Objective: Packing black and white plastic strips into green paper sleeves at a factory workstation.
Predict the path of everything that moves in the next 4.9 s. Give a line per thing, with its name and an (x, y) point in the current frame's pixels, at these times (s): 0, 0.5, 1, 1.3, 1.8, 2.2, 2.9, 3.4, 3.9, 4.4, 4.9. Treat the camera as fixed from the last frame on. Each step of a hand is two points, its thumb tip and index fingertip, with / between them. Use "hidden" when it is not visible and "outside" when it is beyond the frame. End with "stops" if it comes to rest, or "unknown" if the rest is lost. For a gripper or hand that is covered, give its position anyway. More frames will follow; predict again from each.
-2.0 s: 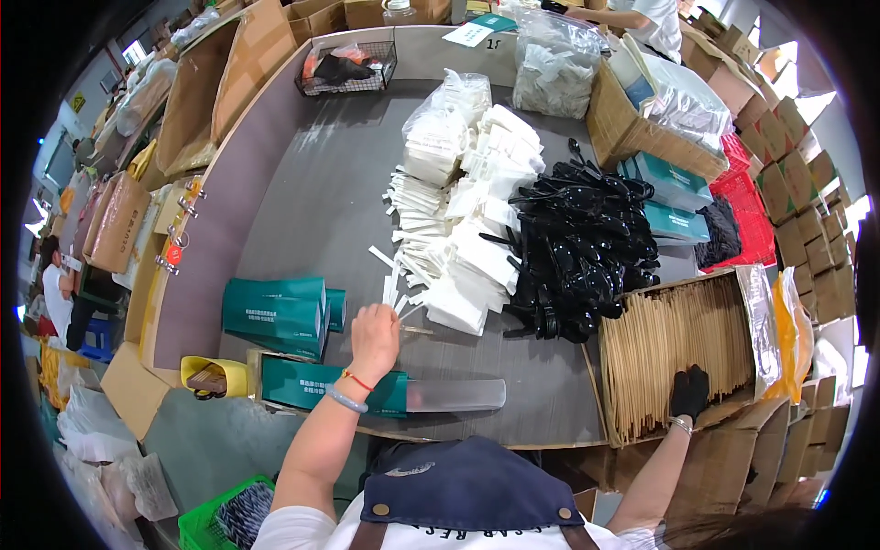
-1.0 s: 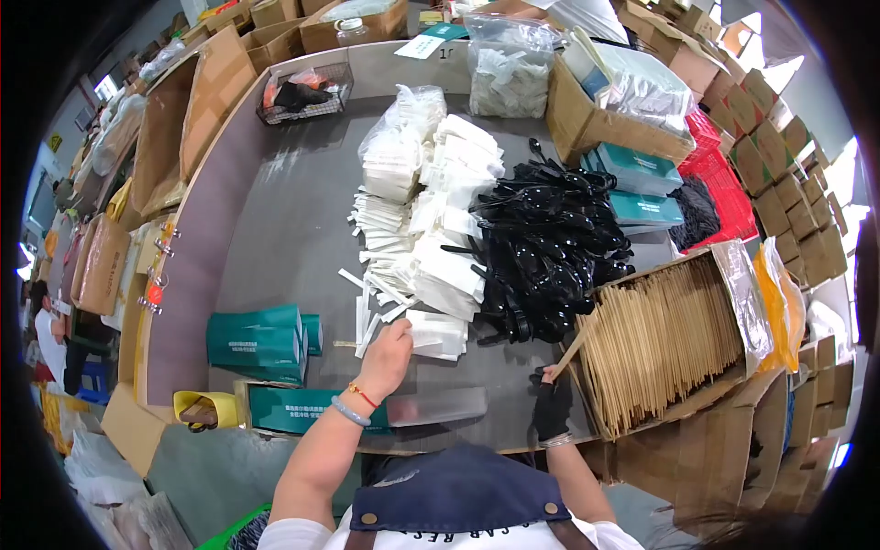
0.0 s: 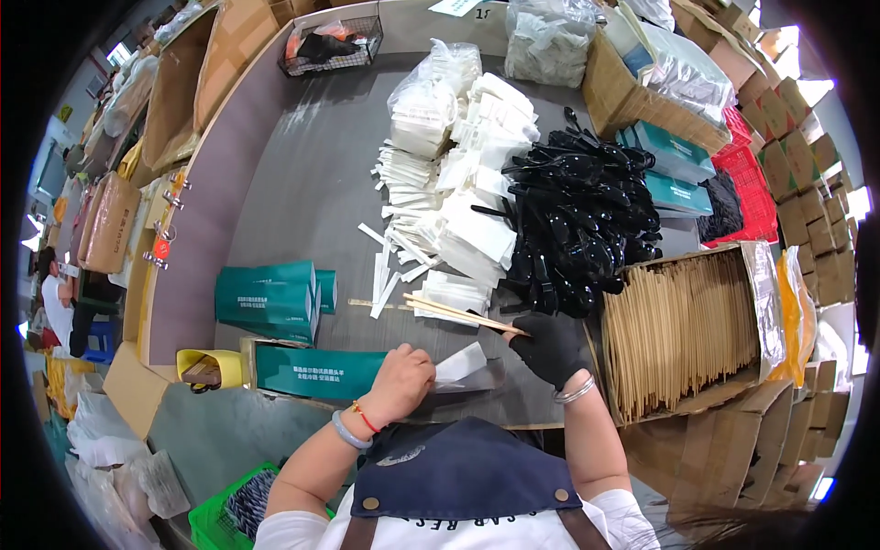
green paper sleeve: (327, 373) (327, 373) (327, 373) (328, 372) (334, 374) (351, 370) (272, 323) stops
pair of wooden chopsticks: (465, 315) (474, 309) (440, 361) (430, 362) (443, 379) hidden hidden hidden hidden hidden hidden
folded white napkin: (459, 364) (483, 368) (468, 379) (445, 382) (436, 378) hidden hidden hidden hidden hidden hidden
black plastic spoon: (506, 311) (504, 317) (460, 366) (444, 370) (442, 367) hidden hidden hidden hidden hidden hidden
left hand: (427, 384)/(428, 384) (459, 376)/(461, 373) (434, 404)/(446, 387) (404, 406)/(416, 387) (406, 403)/(412, 360) (428, 390)/(445, 352) (381, 356)/(369, 321) (407, 376)/(370, 333) (392, 310)/(382, 308) (397, 314)/(386, 307) (378, 299)/(375, 299)
right hand: (510, 333)/(514, 324) (514, 338)/(515, 330) (484, 368)/(487, 359) (469, 372)/(471, 359) (478, 386)/(467, 369) (450, 388)/(455, 374) (490, 388)/(503, 350) (456, 400)/(461, 362) (603, 342)/(617, 324) (683, 343)/(689, 342) (685, 346)/(683, 345)

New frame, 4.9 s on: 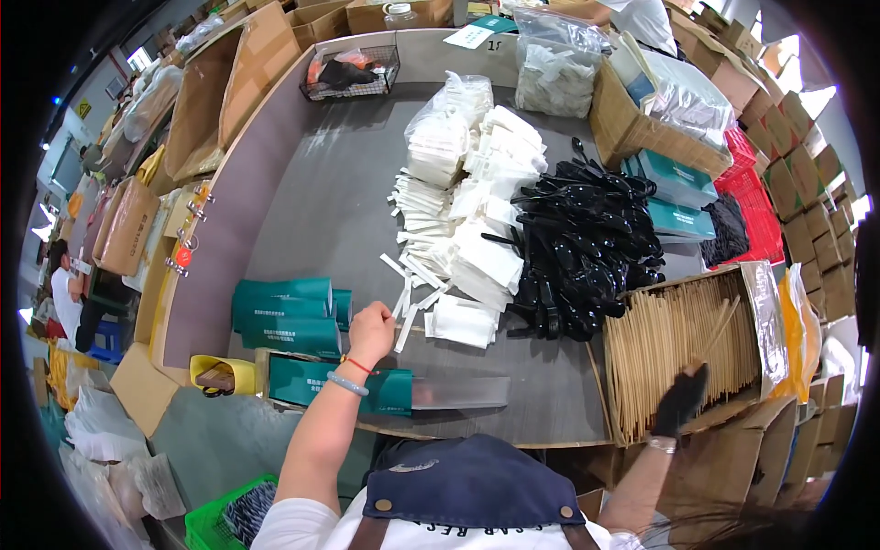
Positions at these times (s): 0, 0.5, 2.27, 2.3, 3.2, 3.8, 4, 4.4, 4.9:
clear plastic guide scoop: (458, 393) (458, 393) (458, 393) (458, 393) (501, 371) (479, 391) (479, 391) (430, 388) (471, 385)
green paper sleeve: (337, 385) (337, 385) (355, 389) (361, 388) (299, 321) (280, 309) stops
pair of wooden chopsticks: (712, 337) (571, 303) (455, 400) (456, 401) hidden hidden hidden hidden hidden
left hand: (394, 318)/(391, 318) (444, 343)/(446, 327) (422, 419)/(427, 378) (430, 419)/(436, 379) (373, 352)/(386, 332) (419, 395)/(385, 353) (420, 395)/(384, 352) (416, 384)/(394, 347) (406, 336)/(399, 331)
right hand: (689, 369)/(687, 368) (553, 342)/(560, 341) (486, 405)/(481, 394) (478, 407)/(474, 396) (511, 399)/(527, 363) (491, 416)/(499, 378) (491, 417)/(501, 380) (439, 408)/(444, 373) (691, 372)/(703, 366)

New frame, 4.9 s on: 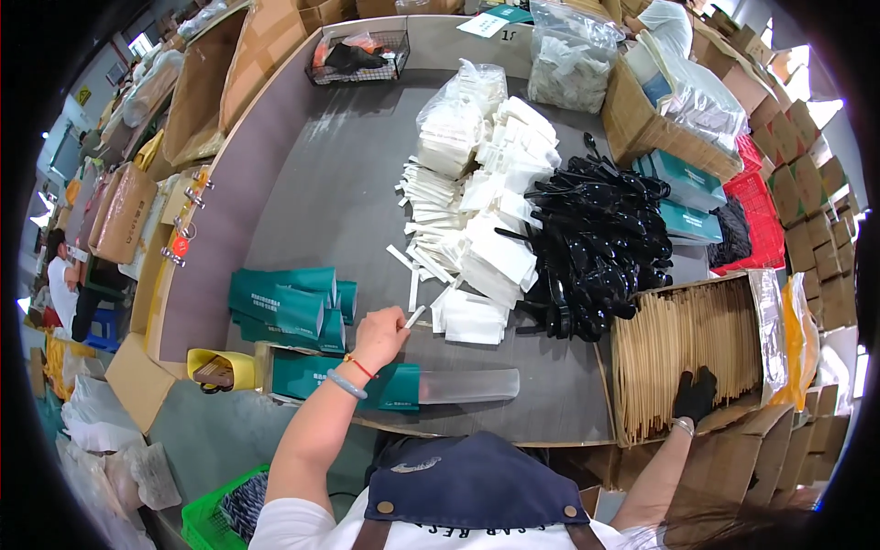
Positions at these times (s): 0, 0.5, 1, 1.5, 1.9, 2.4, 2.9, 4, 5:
clear plastic guide scoop: (467, 386) (467, 386) (467, 386) (467, 386) (467, 386) (467, 386) (467, 386) (467, 386) (485, 387)
green paper sleeve: (344, 381) (344, 381) (344, 381) (344, 381) (344, 381) (344, 381) (344, 381) (364, 383) (280, 290)
pair of wooden chopsticks: hidden hidden (641, 365) (582, 293) (531, 237) (480, 219) (434, 383) (471, 397) hidden
folded white napkin: hidden hidden hidden (469, 323) (471, 381) (467, 390) (464, 390) hidden hidden
black plastic spoon: hidden hidden hidden hidden hidden hidden (459, 337) (467, 383) hidden
left hand: (407, 332)/(400, 327) (403, 332)/(396, 327) (396, 329)/(390, 327) (451, 335)/(452, 328) (453, 386)/(457, 374) (441, 396)/(445, 395) (434, 420)/(444, 401) (442, 407)/(452, 370) (420, 391)/(384, 346)
right hand: (690, 371)/(702, 366) (695, 368)/(699, 367) (622, 372)/(619, 369) (574, 332)/(577, 330) (541, 282)/(549, 274) (524, 244)/(524, 241) (489, 342)/(495, 340) (476, 403)/(480, 391) (500, 411)/(508, 373)

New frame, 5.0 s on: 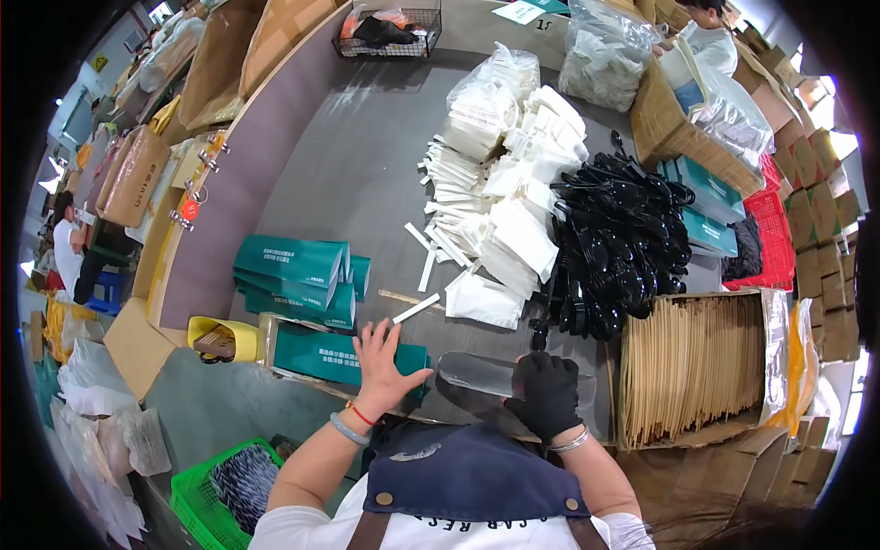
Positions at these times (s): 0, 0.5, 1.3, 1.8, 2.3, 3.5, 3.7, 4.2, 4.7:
clear plastic guide scoop: (498, 377) (472, 378) (481, 379) stops
green paper sleeve: (346, 357) (347, 359) (347, 359) (347, 359) (347, 359) (347, 359) (347, 359) (349, 359) (367, 361)
pair of wooden chopsticks: hidden hidden hidden (566, 283) (536, 280) (450, 364) (472, 341) (494, 363) (467, 377)
folded white napkin: hidden hidden (481, 303) (484, 303) (483, 357) (477, 383) (469, 379) (451, 370) hidden
small white paper packet: (417, 308) (424, 307) (470, 275) (473, 276) hidden hidden hidden hidden hidden
left hand: (427, 374)/(395, 325) (415, 327)/(407, 309) (458, 314)/(464, 299) (459, 320)/(462, 306) (461, 363)/(458, 350) (449, 409)/(462, 387) (437, 406)/(449, 375) (424, 398)/(427, 359) (443, 396)/(453, 355)
right hand: (507, 402)/(520, 364) (498, 379)/(512, 345) (696, 381)/(698, 384) (572, 332)/(575, 326) (545, 319)/(551, 318) (491, 373)/(495, 364) (501, 370)/(503, 352) (521, 376)/(518, 360) (485, 387)/(480, 371)

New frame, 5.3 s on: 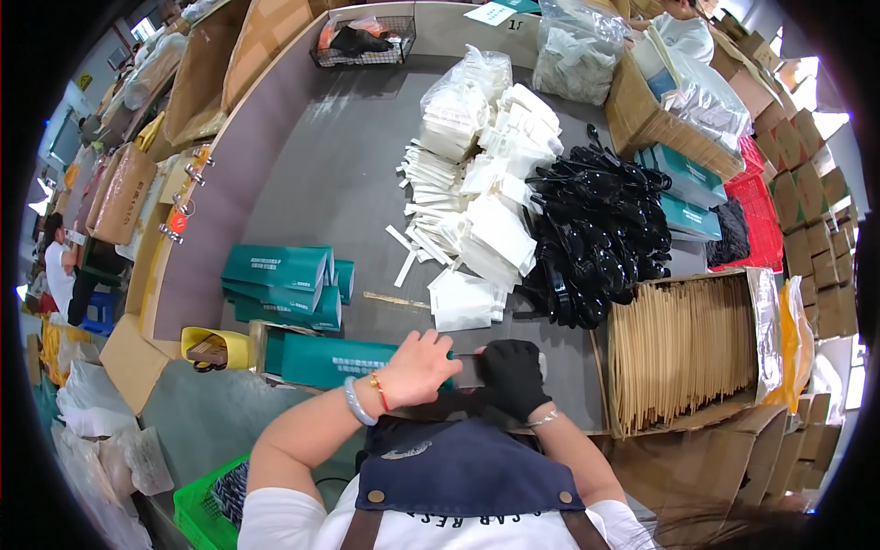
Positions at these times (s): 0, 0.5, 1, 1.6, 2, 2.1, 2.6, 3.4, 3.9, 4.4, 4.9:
clear plastic guide scoop: (481, 368) (483, 360) (437, 363) (483, 364) (483, 364) (483, 364) (483, 364) (483, 364) (483, 364) (483, 364) (506, 348)
green paper sleeve: (360, 363) (303, 224) stops
green paper sleeve: hidden (337, 359) (338, 354) (336, 361) (336, 361) (336, 361) (336, 361) (336, 361) (342, 361) (357, 359) (282, 283)
pair of wooden chopsticks: hidden hidden hidden hidden hidden (703, 339) (518, 260) (479, 333) (460, 376) hidden hidden
folded white napkin: hidden hidden hidden hidden (462, 311) (463, 311) (462, 372) (458, 376) (440, 373) hidden hidden
left hand: (428, 385)/(445, 370) (412, 368)/(385, 329) (415, 356)/(393, 316) (393, 294)/(389, 293) (443, 326)/(441, 314) (446, 327)/(442, 317) (441, 373)/(447, 363) (423, 402)/(434, 383) (413, 397)/(418, 354) (438, 380)/(451, 347) (340, 314)/(351, 296)
right hand: (476, 387)/(485, 352) (496, 388)/(510, 351) (436, 390)/(445, 351) (684, 367)/(690, 369) (691, 365)/(691, 372) (699, 365)/(697, 371) (536, 288)/(547, 285) (495, 369)/(496, 365) (485, 383)/(471, 365) (452, 381)/(456, 367) (510, 380)/(530, 347)

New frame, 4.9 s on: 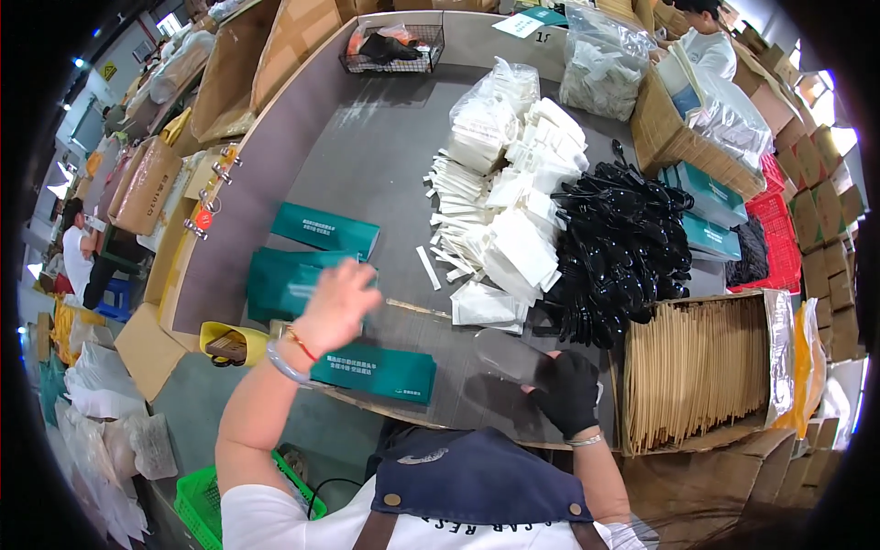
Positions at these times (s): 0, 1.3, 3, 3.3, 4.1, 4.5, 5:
clear plastic guide scoop: (523, 362) (486, 378) (486, 378) (486, 378) (486, 378) (486, 378) (495, 374)
green paper sleeve: (366, 370) (366, 370) (366, 370) (366, 370) (364, 366) (372, 365) (325, 334)
pair of wooden chopsticks: hidden hidden (537, 397) (473, 410) (458, 386) hidden hidden
small white paper packet: (428, 268) (435, 289) hidden hidden hidden hidden hidden
black plastic spoon: hidden hidden (530, 371) (472, 381) (458, 373) hidden hidden
left hand: (359, 319)/(371, 303) (420, 293)/(421, 288) (446, 400)/(457, 390) (438, 412)/(451, 393) (437, 401)/(447, 361) (453, 388)/(466, 357) (407, 363)/(420, 353)
right hand: (524, 393)/(546, 361) (683, 376)/(692, 374) (560, 384)/(563, 384) (506, 393)/(509, 393) (477, 395)/(470, 377) (466, 389)/(479, 375) (521, 395)/(540, 362)

